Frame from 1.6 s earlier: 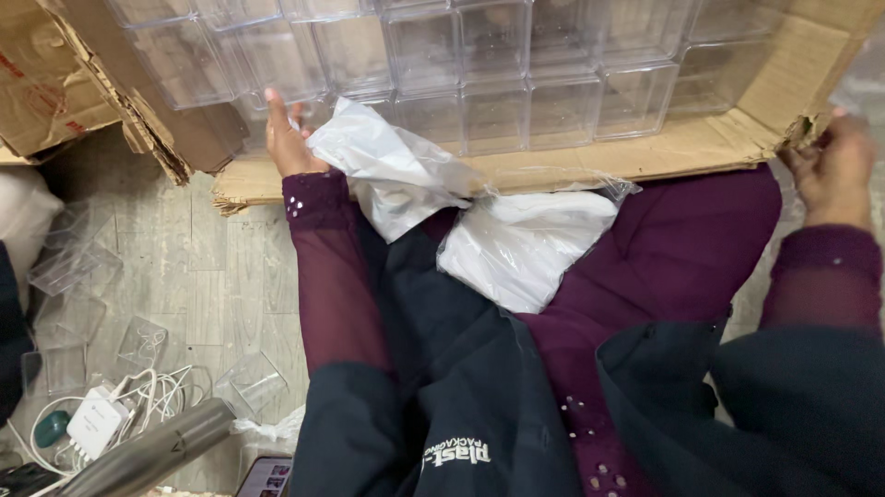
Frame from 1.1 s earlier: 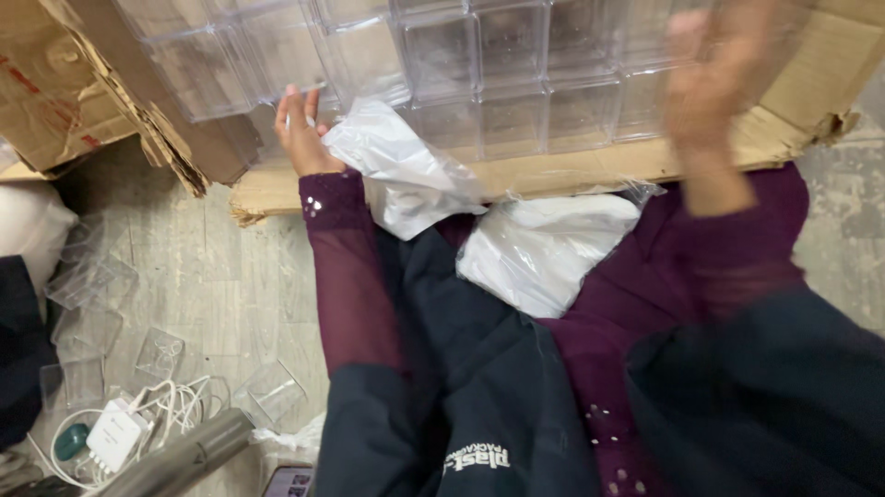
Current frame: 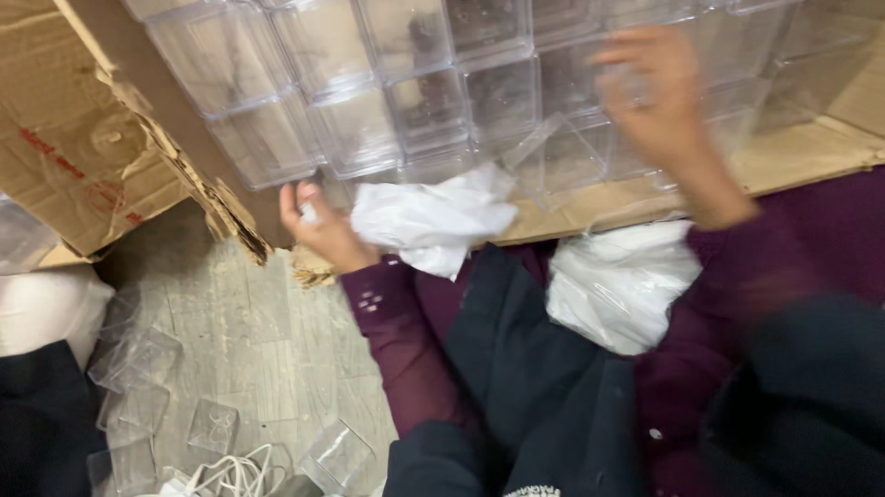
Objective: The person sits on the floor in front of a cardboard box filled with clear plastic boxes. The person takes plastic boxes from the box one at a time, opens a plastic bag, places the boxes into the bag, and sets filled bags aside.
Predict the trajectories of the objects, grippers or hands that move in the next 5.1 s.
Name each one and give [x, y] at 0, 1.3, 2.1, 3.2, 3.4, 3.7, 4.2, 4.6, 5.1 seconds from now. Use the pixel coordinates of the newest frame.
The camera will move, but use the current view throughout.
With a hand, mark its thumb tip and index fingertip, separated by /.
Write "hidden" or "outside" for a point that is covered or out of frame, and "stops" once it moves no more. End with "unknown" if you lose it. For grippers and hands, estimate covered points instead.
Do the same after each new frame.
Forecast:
bunch of white plastic bags: [431, 218] [457, 258] [521, 231] [484, 242] [469, 262] [404, 335] [442, 260] [447, 258] [579, 297]
clear plastic box: hidden hidden [683, 313] [697, 317] [755, 180] [710, 168] [768, 154] stops
clear plastic box with lid: hidden hidden hidden hidden hidden hidden [458, 164] [454, 174] [621, 158]
clear plastic box: hidden hidden hidden [392, 176] [389, 172] [343, 246] [336, 193] [349, 195] [396, 186]
left hand: [315, 184]/[298, 178] [385, 200]/[342, 170] [498, 142]/[457, 110] [462, 172]/[450, 158] [416, 184]/[403, 174] [308, 256]/[312, 237] [322, 230]/[340, 205] [326, 227]/[342, 204] [572, 147]/[556, 151]
right hand: [598, 90]/[595, 73] [598, 79]/[609, 1] [726, 173]/[753, 137] [673, 324]/[653, 272] [695, 222]/[746, 150] [665, 203]/[705, 139] [448, 177]/[430, 136] [482, 166]/[472, 150] [637, 209]/[659, 157]

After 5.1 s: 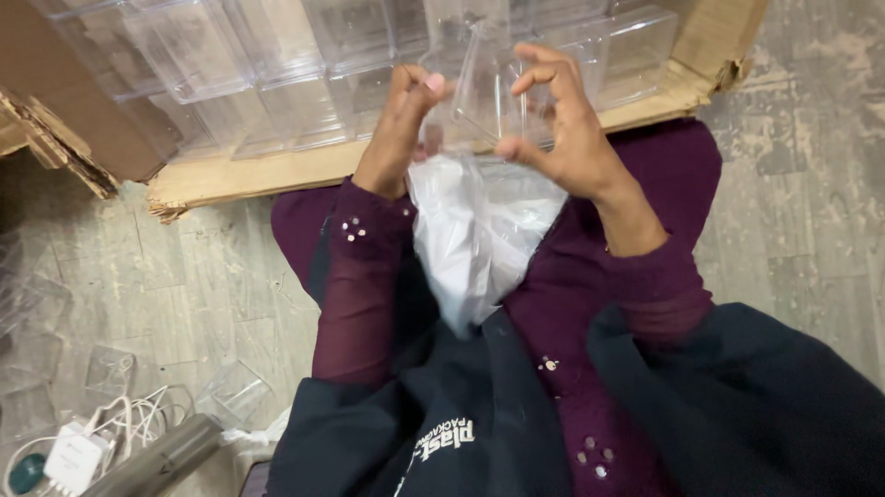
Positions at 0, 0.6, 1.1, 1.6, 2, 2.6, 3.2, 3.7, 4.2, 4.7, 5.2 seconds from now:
bunch of white plastic bags: [454, 235] [451, 272] [456, 275] [406, 245] [488, 215] [500, 214] [507, 208] [491, 206] [515, 230] [530, 224] [553, 208]
clear plastic box with lid: [480, 94] [489, 137] [494, 143] [469, 115] [475, 92] stops
thin translucent plastic bag: hidden hidden hidden hidden hidden hidden hidden [553, 140] [582, 195] [595, 232] [727, 122]
left hand: [434, 82]/[429, 88] [466, 99]/[470, 111] [478, 110]/[473, 118] [364, 110]/[364, 102] [444, 83]/[478, 98] [504, 132]/[492, 133] [500, 122]/[501, 127] [513, 108]/[499, 94] [543, 136]/[545, 119] [609, 110]/[606, 98] [573, 105]/[574, 115]
right hand: [500, 146]/[519, 94] [496, 209]/[536, 67] [497, 215]/[529, 81] [471, 163]/[448, 78] [513, 152]/[515, 108] [541, 143]/[540, 137] [551, 112]/[547, 110] [615, 86]/[604, 77] [623, 135]/[620, 127] [665, 177]/[638, 150] [784, 129]/[772, 129]

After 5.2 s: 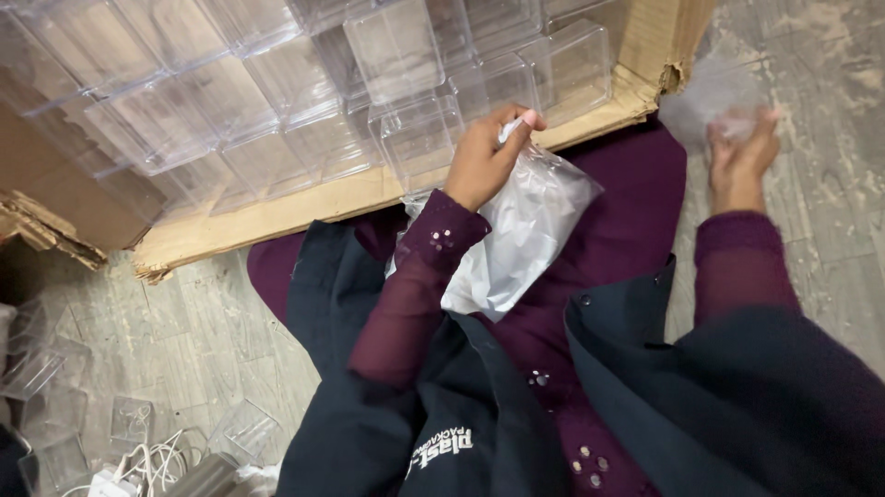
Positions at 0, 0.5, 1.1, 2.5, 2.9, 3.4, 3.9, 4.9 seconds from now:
bunch of white plastic bags: [528, 221] [520, 231] [504, 237] [473, 251] [499, 244] [493, 245] [498, 225] [476, 225]
thin translucent plastic bag: hidden hidden hidden [512, 244] [761, 103] hidden hidden hidden
left hand: [532, 119]/[537, 127] [521, 120]/[532, 135] [495, 153]/[492, 168] [505, 136]/[505, 126] [508, 167]/[509, 154] [508, 171]/[512, 164] [489, 131]/[509, 138] [459, 132]/[449, 142]
right hand: [772, 104]/[762, 105] [574, 164]/[567, 140] [536, 146]/[528, 142] [539, 179]/[517, 187] [821, 107]/[814, 115] outside [526, 149]/[526, 109] [569, 107]/[559, 119]

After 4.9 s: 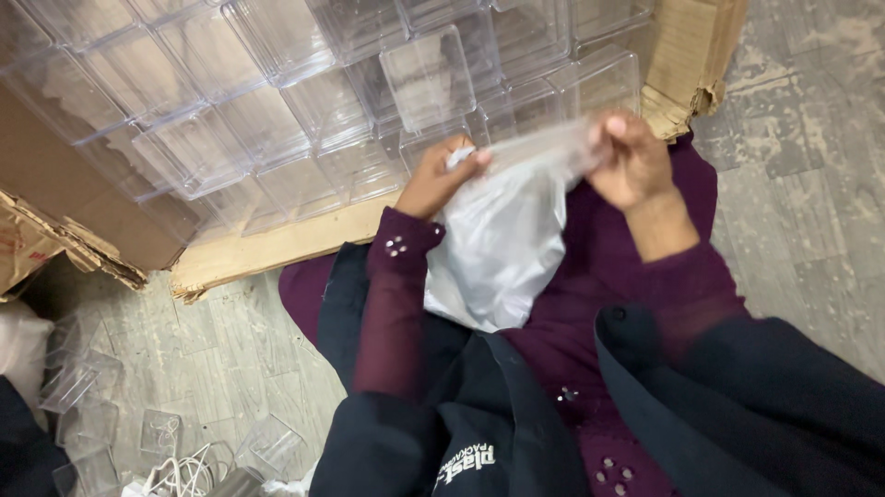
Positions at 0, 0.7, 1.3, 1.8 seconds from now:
bunch of white plastic bags: [498, 242] [511, 250] [506, 251] [525, 240]
thin translucent plastic bag: [539, 163] [558, 198] [566, 221] [774, 154]
left hand: [482, 151]/[472, 160] [506, 163]/[507, 156] [524, 153]/[518, 138] [531, 133]/[526, 134]
right hand: [592, 126]/[583, 137] [611, 147]/[601, 144] [607, 155]/[561, 171] [852, 162]/[832, 163]

